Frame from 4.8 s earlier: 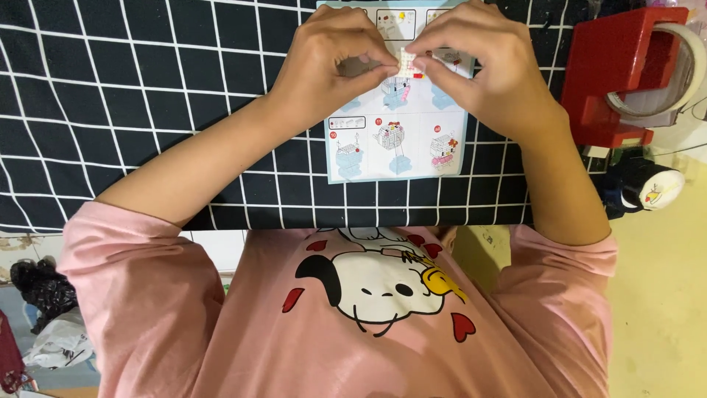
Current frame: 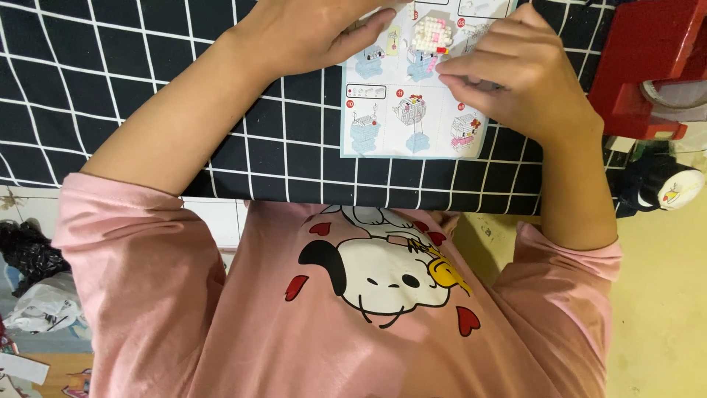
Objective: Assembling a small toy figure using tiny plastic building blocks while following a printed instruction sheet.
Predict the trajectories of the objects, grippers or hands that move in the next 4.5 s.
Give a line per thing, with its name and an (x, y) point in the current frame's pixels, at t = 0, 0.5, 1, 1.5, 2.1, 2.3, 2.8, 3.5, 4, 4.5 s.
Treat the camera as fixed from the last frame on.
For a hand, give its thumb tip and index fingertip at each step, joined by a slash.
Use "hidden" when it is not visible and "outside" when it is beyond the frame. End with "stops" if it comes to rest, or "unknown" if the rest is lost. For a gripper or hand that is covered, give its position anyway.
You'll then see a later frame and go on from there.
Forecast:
right hand: (437, 67)/(444, 71) (436, 63)/(439, 77) (432, 84)/(434, 86) (435, 89)/(438, 89) (442, 80)/(444, 78) (442, 78)/(447, 75) (447, 73)/(451, 70) (439, 70)/(446, 68) (468, 14)/(472, 16) (479, 5)/(472, 7)

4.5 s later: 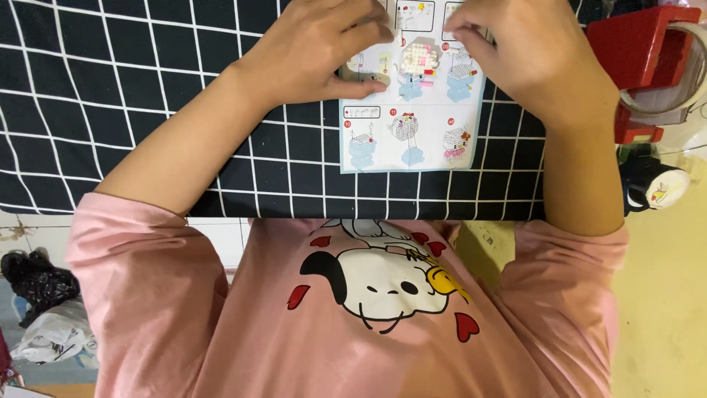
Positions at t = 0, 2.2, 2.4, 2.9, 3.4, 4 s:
left hand: (389, 82)/(382, 38) (393, 90)/(381, 35) (390, 87)/(383, 35) (387, 77)/(384, 29) (386, 80)/(395, 26) (374, 32)/(385, 16)
right hand: (460, 31)/(454, 33) outside outside outside outside/(507, 2) (469, 27)/(467, 30)

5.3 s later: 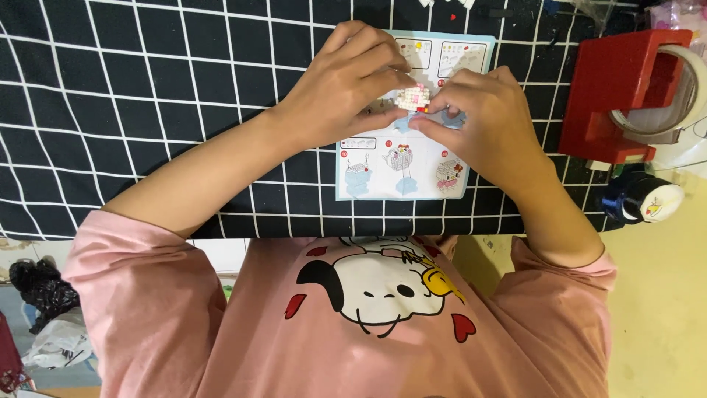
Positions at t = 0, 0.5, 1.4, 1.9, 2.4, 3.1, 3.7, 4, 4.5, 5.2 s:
white and pink block figure head: (413, 98) (412, 98) (412, 93) (412, 89) (410, 88) (396, 87) stops
left hand: (410, 110)/(409, 84) (411, 111)/(415, 77) (411, 106)/(403, 76) (412, 101)/(403, 69) (409, 100)/(399, 68) (407, 99)/(394, 66) (404, 106)/(392, 69) (404, 105)/(393, 68) (402, 100)/(397, 69) (401, 100)/(391, 67)
right hand: (411, 127)/(436, 118) (451, 110)/(437, 112) (490, 15)/(492, 1) (459, 78)/(451, 63) (427, 89)/(428, 77) (406, 95)/(407, 83) (408, 92)/(409, 87) (411, 91)/(413, 86) (413, 91)/(409, 87) (407, 88)/(411, 84)

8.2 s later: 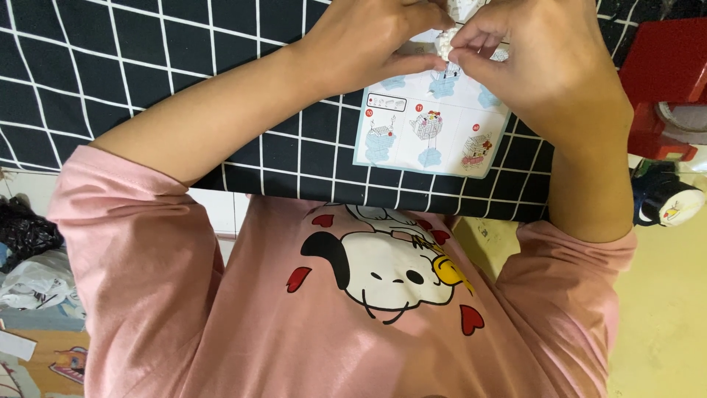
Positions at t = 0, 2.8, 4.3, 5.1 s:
white and pink block figure head: (446, 44) (462, 53) (451, 46) (453, 47)
left hand: (441, 66)/(439, 26) (463, 40)/(472, 16) (445, 67)/(456, 20) (448, 59)/(440, 41)
right hand: (457, 55)/(458, 48) (468, 35)/(465, 27) (484, 39)/(473, 36) (475, 45)/(463, 48)

